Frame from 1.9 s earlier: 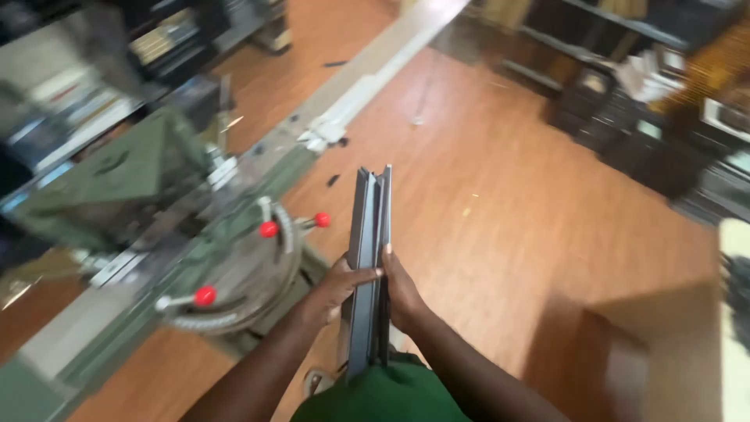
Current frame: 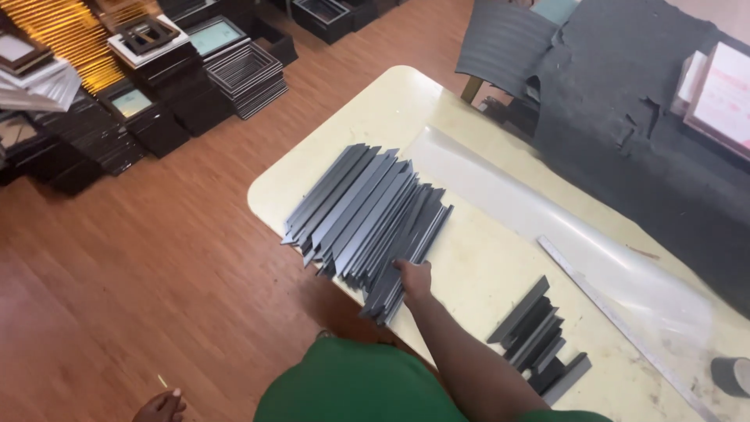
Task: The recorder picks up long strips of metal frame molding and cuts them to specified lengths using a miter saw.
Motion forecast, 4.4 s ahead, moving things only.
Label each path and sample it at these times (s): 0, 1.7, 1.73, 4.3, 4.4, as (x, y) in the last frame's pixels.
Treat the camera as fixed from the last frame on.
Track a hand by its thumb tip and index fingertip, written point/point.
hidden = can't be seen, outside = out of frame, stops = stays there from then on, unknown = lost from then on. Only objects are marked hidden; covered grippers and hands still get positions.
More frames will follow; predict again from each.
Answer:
bundle of short gray molding pieces: (408, 260) (475, 252) (475, 252) hidden hidden
left hand: (186, 381)/(187, 390) (403, 384)/(402, 379) (408, 396)/(407, 391) unknown
right hand: (397, 261)/(414, 260) outside outside unknown

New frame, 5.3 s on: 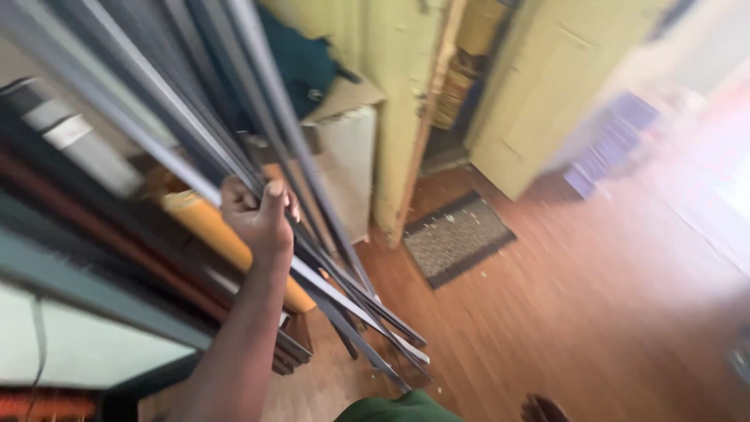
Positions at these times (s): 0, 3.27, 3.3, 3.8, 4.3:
long gray molding strip: (265, 202) outside outside outside (710, 371)
left hand: (274, 180)/(260, 186) outside outside outside outside
right hand: (522, 401)/(524, 393) outside outside outside outside

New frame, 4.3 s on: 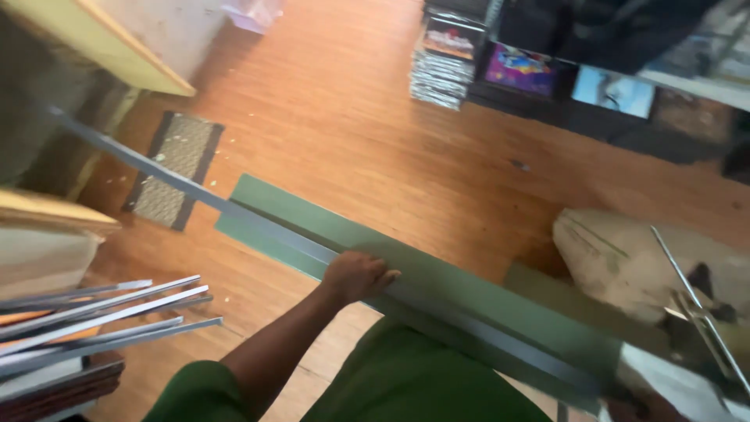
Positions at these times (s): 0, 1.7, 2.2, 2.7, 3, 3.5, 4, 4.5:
long gray molding strip: (340, 264) (549, 359) (536, 346) (547, 357) (548, 361) (563, 371) (567, 376) (568, 383)
left hand: (396, 275)/(374, 277) (579, 352)/(550, 339) (560, 314)/(522, 311) (574, 348)/(541, 335) (570, 353)/(546, 339) (575, 361)/(554, 347) (583, 358)/(543, 353) (590, 369)/(548, 363)

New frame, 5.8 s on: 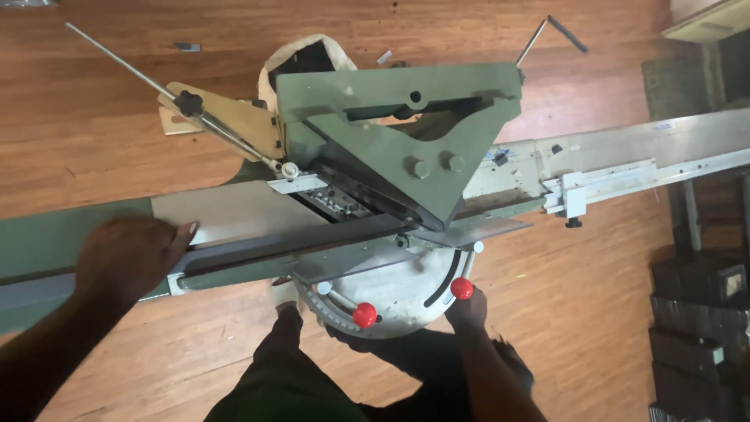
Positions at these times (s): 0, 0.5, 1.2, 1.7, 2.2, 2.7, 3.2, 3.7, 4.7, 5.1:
miter cutter lever with red knob: (466, 307) (469, 310) (427, 353) (478, 294) (474, 309) (470, 311) (479, 287) (478, 297) (486, 278) (483, 279)
right hand: (446, 289)/(448, 286) (448, 288)/(452, 289) (437, 286)/(445, 272) (454, 286)/(456, 283) (454, 287)/(459, 286) (452, 287)/(453, 285) (453, 280)/(456, 277) (456, 281)/(460, 279) (463, 270)/(461, 274) (462, 268)/(465, 270)

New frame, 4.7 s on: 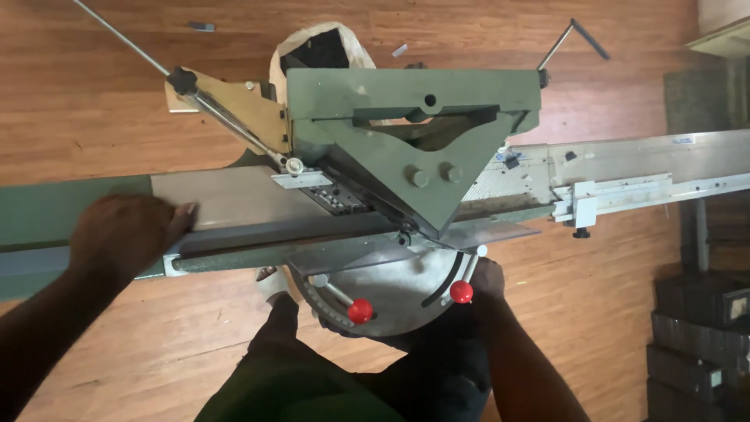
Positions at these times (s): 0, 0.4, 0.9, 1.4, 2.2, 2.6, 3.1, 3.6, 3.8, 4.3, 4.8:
long gray molding strip: (199, 241) (200, 240) (190, 238) (181, 239) (239, 251) (253, 249) (268, 248) (295, 247) (296, 247) (299, 243) (276, 244)
miter cutter lever with red knob: (485, 278) (481, 278) (489, 277) (487, 281) (475, 291) stops
left hand: (190, 211)/(162, 237) (185, 212)/(158, 234) (184, 212)/(154, 234) (200, 221)/(189, 216) (280, 242)/(265, 233) (230, 252)/(221, 245) (253, 253)/(269, 228) (288, 246)/(284, 243) (281, 242)/(292, 239) (293, 248)/(267, 244) (267, 240)/(270, 238)
right hand: (464, 268)/(461, 272) (463, 266)/(465, 269) (464, 269)/(469, 267) (467, 270)/(472, 268) (455, 283)/(460, 281) stops

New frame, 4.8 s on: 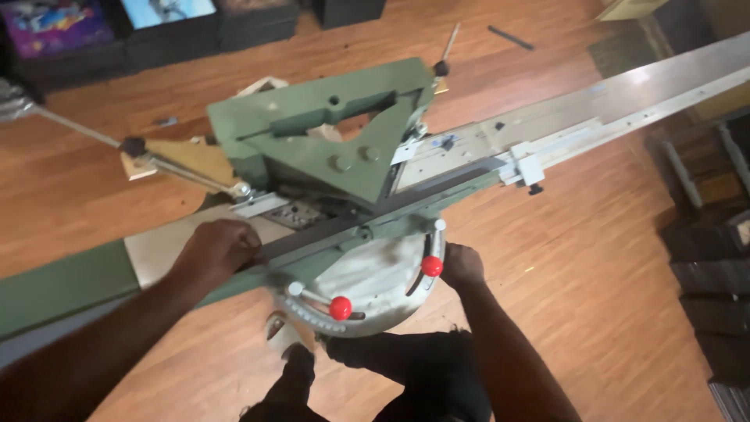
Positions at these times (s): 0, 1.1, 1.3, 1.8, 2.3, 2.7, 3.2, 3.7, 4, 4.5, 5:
miter cutter lever with red knob: (459, 265) (448, 293) (448, 296) (436, 314) (453, 283) (424, 327) (461, 267) (423, 330) (462, 266) (460, 258) hidden
left hand: (249, 253)/(251, 250) (260, 259)/(245, 256) (264, 258)/(248, 256) (264, 257)/(249, 255) (263, 253)/(251, 254) (263, 253)/(250, 254) (264, 245)/(254, 245) (266, 254)/(252, 251) (267, 255)/(250, 253) (259, 250)/(245, 250) (267, 249)/(240, 242)
right hand: (436, 262)/(442, 259) (427, 284)/(432, 282) (426, 285)/(433, 284) (414, 299)/(421, 297) (432, 276)/(438, 276) (406, 306)/(414, 302) (441, 261)/(445, 261) (429, 282)/(440, 284) (440, 264)/(447, 264) (440, 255)/(444, 253) (412, 310)/(418, 302)

